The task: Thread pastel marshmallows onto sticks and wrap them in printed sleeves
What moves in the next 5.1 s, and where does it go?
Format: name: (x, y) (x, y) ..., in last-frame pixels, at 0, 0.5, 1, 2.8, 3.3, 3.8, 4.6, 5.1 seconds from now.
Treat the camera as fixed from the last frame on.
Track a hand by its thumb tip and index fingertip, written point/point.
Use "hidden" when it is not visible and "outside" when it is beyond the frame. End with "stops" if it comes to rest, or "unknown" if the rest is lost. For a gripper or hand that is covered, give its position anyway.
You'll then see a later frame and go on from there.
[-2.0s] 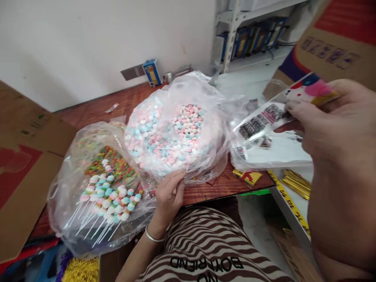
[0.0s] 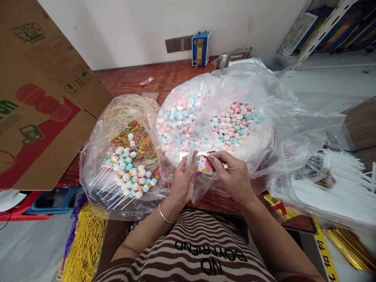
single clear printed sleeve: (197, 163) (174, 170) (161, 181) (59, 218) (99, 198) (128, 185) (134, 184) (136, 182)
pink marshmallow skewer: hidden hidden hidden hidden (140, 162) (166, 183) (171, 184) (173, 182)
left hand: (198, 166)/(197, 155) (185, 168)/(183, 166) (160, 173)/(165, 182) (50, 206)/(71, 211) (96, 186)/(109, 196) (121, 176)/(131, 184) (134, 175)/(136, 180) (139, 173)/(142, 179)
right hand: (210, 157)/(208, 162) (191, 171)/(193, 176) (191, 179)/(186, 192) (115, 179)/(119, 180) (153, 166)/(155, 173) (189, 195)/(182, 194) (195, 199)/(189, 196) (197, 198)/(192, 197)

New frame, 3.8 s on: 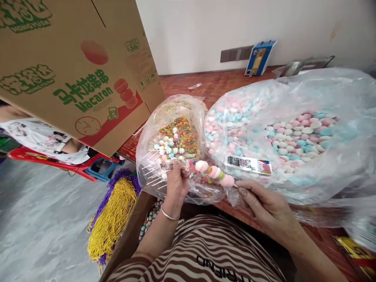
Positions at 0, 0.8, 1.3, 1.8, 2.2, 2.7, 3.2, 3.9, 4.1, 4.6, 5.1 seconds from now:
single clear printed sleeve: (177, 165) (183, 166) (186, 164) (190, 163) (195, 162) (199, 156) (205, 151) (208, 154) (209, 155) (218, 153) (208, 152)
pink marshmallow skewer: (215, 173) (223, 175) (225, 174) (224, 178) (225, 175) (224, 177) (227, 174) (226, 176) (226, 175) (231, 176) (225, 172)
left hand: (176, 155)/(178, 166) (186, 157)/(183, 164) (193, 155)/(189, 164) (197, 155)/(190, 163) (201, 154)/(197, 158) (209, 149)/(208, 151) (216, 152)/(221, 153) (220, 150)/(222, 156) (217, 149)/(223, 158) (233, 155)/(232, 167) (218, 145)/(216, 143)
right hand: (242, 191)/(232, 189) (252, 197)/(244, 192) (253, 197)/(248, 194) (252, 195)/(249, 197) (248, 193)/(243, 200) (246, 198)/(243, 196) (243, 190)/(237, 203) (238, 196)/(235, 202) (242, 188)/(235, 201) (242, 193)/(236, 198) (241, 191)/(236, 186)

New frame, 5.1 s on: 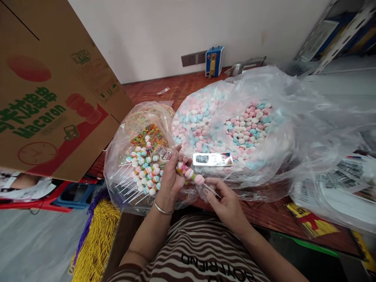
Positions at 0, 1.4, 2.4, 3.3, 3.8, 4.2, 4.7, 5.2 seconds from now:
single clear printed sleeve: (172, 158) (180, 165) (179, 164) (188, 152) (193, 149) (190, 141) (191, 143) (202, 146)
pink marshmallow skewer: (190, 174) (198, 175) (196, 176) (200, 168) (207, 159) (204, 155) (202, 156) (212, 157)
left hand: (179, 150)/(179, 148) (187, 157)/(193, 155) (185, 154)/(192, 164) (193, 147)/(200, 153) (204, 145)/(209, 153) (195, 136)/(193, 137) (188, 131)/(194, 142) (207, 139)/(212, 151)
right hand: (206, 188)/(203, 185) (210, 186)/(209, 192) (211, 187)/(207, 197) (210, 183)/(207, 185) (215, 169)/(213, 175) (214, 164)/(215, 172) (213, 169)/(208, 176) (220, 173)/(216, 178)

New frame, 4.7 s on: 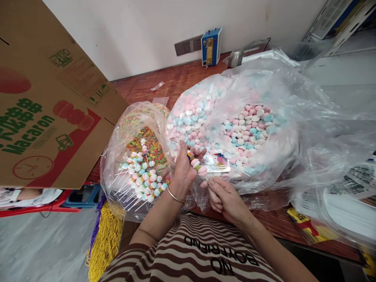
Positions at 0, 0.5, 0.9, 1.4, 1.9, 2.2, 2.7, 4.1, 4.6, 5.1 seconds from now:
single clear printed sleeve: (184, 151) (195, 156) (188, 150) (201, 153) (205, 155) (194, 146) (194, 156) (202, 143) (198, 154) (202, 155)
pink marshmallow skewer: (197, 165) (207, 167) (201, 165) (208, 166) (212, 169) (206, 168) (207, 170) (209, 161) (205, 166) (209, 165)
left hand: (181, 138)/(188, 149) (201, 148)/(207, 161) (191, 139)/(196, 136) (197, 146)/(208, 152) (207, 151)/(215, 155) (197, 137)/(201, 137) (192, 137)/(201, 144) (219, 167)/(210, 148) (200, 148)/(202, 135) (211, 150)/(214, 155)
right hand: (208, 180)/(204, 186) (216, 183)/(212, 187) (216, 181)/(211, 190) (215, 183)/(214, 193) (216, 182)/(212, 192) (218, 183)/(212, 193) (221, 185)/(216, 192) (220, 176)/(214, 184) (213, 182)/(210, 190) (214, 178)/(214, 187)

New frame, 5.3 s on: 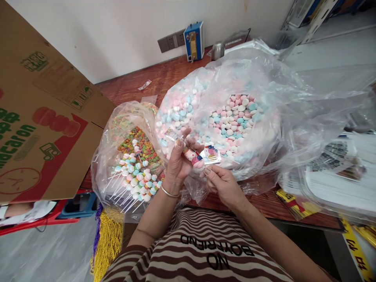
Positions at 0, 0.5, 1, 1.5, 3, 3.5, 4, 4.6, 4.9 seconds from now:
single clear printed sleeve: (183, 149) (187, 146) (193, 138) (187, 142) (184, 143) (183, 141) (188, 143) (184, 150) (194, 144)
pink marshmallow skewer: (193, 158) (196, 159) (198, 151) (195, 157) (193, 152) (191, 156) (194, 153) (189, 157) (197, 156)
left hand: (182, 135)/(189, 132) (188, 134)/(195, 140) (208, 157)/(203, 146) (193, 140)/(194, 134) (191, 145)/(194, 144) (188, 140)/(192, 141) (182, 135)/(193, 132) (174, 128)/(182, 129) (195, 137)/(202, 142)
right hand: (206, 168)/(202, 178) (202, 173)/(205, 182) (207, 169)/(204, 177) (203, 171)/(199, 175) (204, 164)/(202, 164) (205, 179)/(198, 184) (206, 175)/(203, 183) (203, 179)/(201, 189) (202, 172)/(205, 185)

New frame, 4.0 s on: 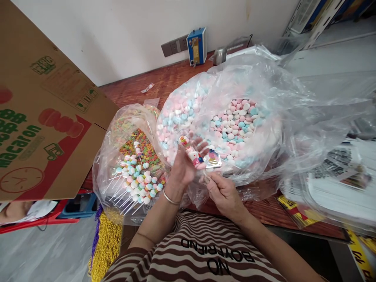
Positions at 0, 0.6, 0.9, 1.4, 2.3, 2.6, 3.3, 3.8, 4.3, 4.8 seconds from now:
single clear printed sleeve: (187, 146) (184, 154) (194, 148) (198, 146) (191, 151) (190, 153) (192, 154) (201, 151) (198, 154) (194, 158)
pink marshmallow skewer: (193, 157) (189, 160) (197, 160) (200, 154) (195, 157) (194, 158) (195, 160) (203, 157) (201, 158) (198, 161)
left hand: (182, 139)/(193, 136) (174, 132)/(182, 132) (195, 141)/(202, 146) (206, 161)/(208, 161) (197, 154)/(196, 147) (199, 160)/(194, 151) (203, 162)/(197, 156) (206, 168)/(196, 156) (200, 171)/(202, 170) (204, 176)/(206, 176)
right hand: (205, 179)/(202, 187) (202, 183)/(200, 193) (201, 176)/(204, 189) (204, 172)/(200, 184) (206, 175)/(203, 179) (203, 172)/(203, 181) (203, 171)/(207, 182) (210, 167)/(206, 176) (206, 168)/(204, 177) (206, 170)/(211, 181)

